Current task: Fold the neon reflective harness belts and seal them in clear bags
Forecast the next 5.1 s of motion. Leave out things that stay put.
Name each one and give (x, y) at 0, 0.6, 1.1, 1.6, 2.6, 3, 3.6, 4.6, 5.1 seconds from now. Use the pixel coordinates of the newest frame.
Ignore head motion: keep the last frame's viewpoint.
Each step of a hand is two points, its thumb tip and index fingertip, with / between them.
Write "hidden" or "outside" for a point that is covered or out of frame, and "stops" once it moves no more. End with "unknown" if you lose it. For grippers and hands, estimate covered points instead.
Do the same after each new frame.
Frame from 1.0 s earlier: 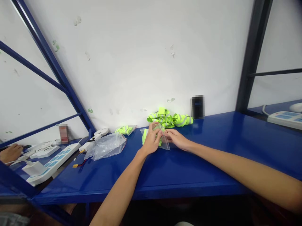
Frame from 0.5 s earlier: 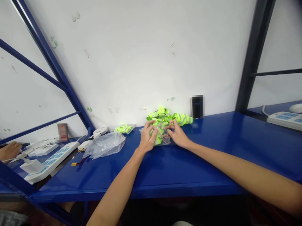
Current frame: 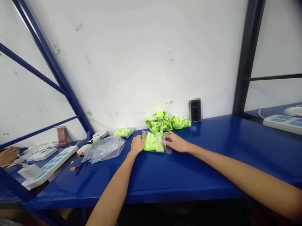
neon reflective harness belt: (154, 143) (157, 143) (162, 125) (167, 141) (163, 136) (162, 142) stops
clear zip bag: (157, 143) (158, 143) (125, 130) (114, 137) (95, 149) stops
neon reflective harness belt: (123, 132) (123, 132) (123, 132) (123, 132) (122, 130) (145, 134) (153, 137) (146, 141) (146, 141)
clear zip bag: (125, 132) (125, 132) (125, 132) (125, 132) (124, 129) (143, 134) (154, 141) (147, 143) (147, 143)
left hand: (146, 133)/(145, 142) (146, 132)/(145, 141) (114, 121)/(115, 131) unknown
right hand: (161, 142)/(162, 144) (164, 148)/(163, 142) (171, 130)/(171, 122) (171, 138)/(168, 127) (176, 133)/(164, 128) (166, 131)/(165, 131) (158, 138)/(161, 148) (159, 140)/(161, 143) (159, 139)/(162, 142)

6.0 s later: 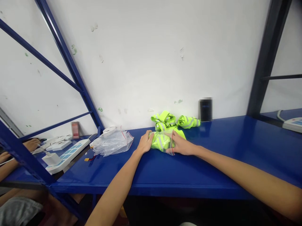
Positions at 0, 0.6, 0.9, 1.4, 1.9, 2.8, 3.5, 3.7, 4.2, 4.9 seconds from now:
neon reflective harness belt: (161, 142) (158, 134) (159, 143) (158, 145) (157, 148) (164, 151) (166, 153) (163, 156) (167, 157) (168, 158)
clear zip bag: (162, 142) (150, 133) (115, 132) (116, 139) (116, 140) stops
left hand: (152, 133)/(153, 132) (133, 121)/(134, 122) (102, 122)/(101, 123) (111, 130)/(108, 129) unknown
right hand: (166, 151)/(161, 133) (168, 144)/(164, 127) (169, 147)/(165, 132) (169, 149)/(162, 138) (171, 156)/(161, 140) (170, 134)/(165, 130) (175, 124)/(168, 129) (172, 141)/(164, 125) (175, 124)/(177, 116) (169, 136)/(166, 126)

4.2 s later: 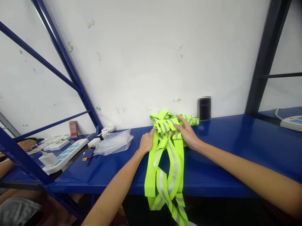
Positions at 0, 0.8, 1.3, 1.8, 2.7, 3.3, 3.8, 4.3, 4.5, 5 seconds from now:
neon reflective harness belt: (166, 157) (167, 158) (171, 159) (171, 160) (170, 162) (169, 162) (169, 163) (168, 163) (167, 161) (170, 161)
left hand: (153, 129)/(155, 135) (151, 125)/(157, 129) (158, 132)/(163, 125) (160, 130)/(162, 129) (162, 132)/(165, 134) (163, 135)/(163, 132) (163, 133)/(162, 132) (152, 129)/(157, 131) (152, 128)/(157, 127) (155, 127)/(164, 126)
right hand: (174, 123)/(176, 115) (168, 135)/(165, 125) (169, 129)/(166, 129) (171, 130)/(167, 125) (167, 134)/(165, 131) (170, 131)/(173, 124) (168, 133)/(163, 126) (167, 134)/(167, 132) (167, 133)/(168, 122) (171, 134)/(167, 126)

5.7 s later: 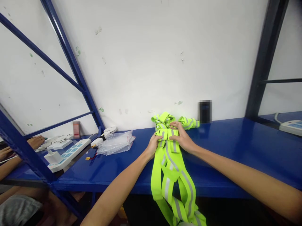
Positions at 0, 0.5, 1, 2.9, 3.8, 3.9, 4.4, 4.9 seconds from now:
neon reflective harness belt: (170, 160) (165, 158) (165, 152) (166, 149) (162, 136) (163, 136) (166, 138) (164, 136)
left hand: (163, 137)/(164, 132) (160, 138)/(157, 132) (156, 130)/(159, 126) (157, 133)/(160, 127) (156, 130)/(166, 132) (154, 128)/(167, 131) (166, 138)/(167, 134) (166, 138)/(164, 133)
right hand: (169, 137)/(170, 124) (167, 134)/(164, 129) (171, 132)/(173, 121) (166, 138)/(160, 136) (175, 135)/(166, 129) (176, 135)/(166, 129) (170, 131)/(173, 118) (168, 139)/(165, 127)

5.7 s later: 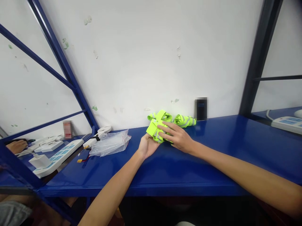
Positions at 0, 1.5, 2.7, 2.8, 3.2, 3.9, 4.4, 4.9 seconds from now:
neon reflective harness belt: (158, 131) (165, 133) (158, 148) (157, 149) (158, 147) (156, 143) (158, 140) (158, 140)
clear zip bag: (111, 143) (111, 143) (111, 143) (111, 143) (111, 143) (128, 135) (137, 135) (139, 137)
left hand: (155, 133)/(159, 124) (161, 139)/(165, 132) (161, 140)/(164, 140) (158, 136)/(160, 139) (126, 131)/(125, 126) (132, 130)/(137, 133) (147, 137)/(150, 136) (151, 146)/(151, 139)
right hand: (170, 135)/(158, 136) (173, 140)/(162, 119) (171, 149)/(157, 151) (171, 150)/(157, 149) (168, 152)/(157, 146) (167, 147)/(155, 143) (169, 145)/(155, 142) (170, 145)/(157, 143)

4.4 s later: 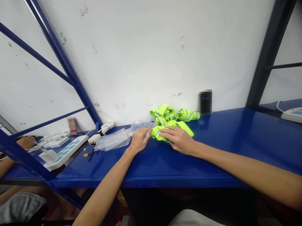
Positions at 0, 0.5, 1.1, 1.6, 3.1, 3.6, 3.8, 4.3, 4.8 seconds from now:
neon reflective harness belt: (161, 134) (162, 134) (162, 136) (163, 138) (167, 140) (162, 141) (161, 134) (154, 135) (153, 136)
clear zip bag: (140, 129) (142, 131) (142, 133) (142, 135) (152, 140) (150, 140) (151, 137) stops
left hand: (150, 131)/(153, 131) (154, 140)/(154, 134) (154, 141)/(157, 130) (157, 143)/(157, 131) (171, 146)/(169, 135) (168, 144)/(166, 135) (166, 140)/(163, 131) (163, 138)/(158, 129) (160, 136)/(159, 129)
right hand: (172, 139)/(159, 136) (174, 139)/(160, 137) (173, 140)/(161, 138) (172, 142)/(161, 138) (170, 132)/(166, 138) (161, 127)/(156, 131) (169, 129)/(165, 128) (162, 148)/(154, 134) (161, 144)/(153, 135)

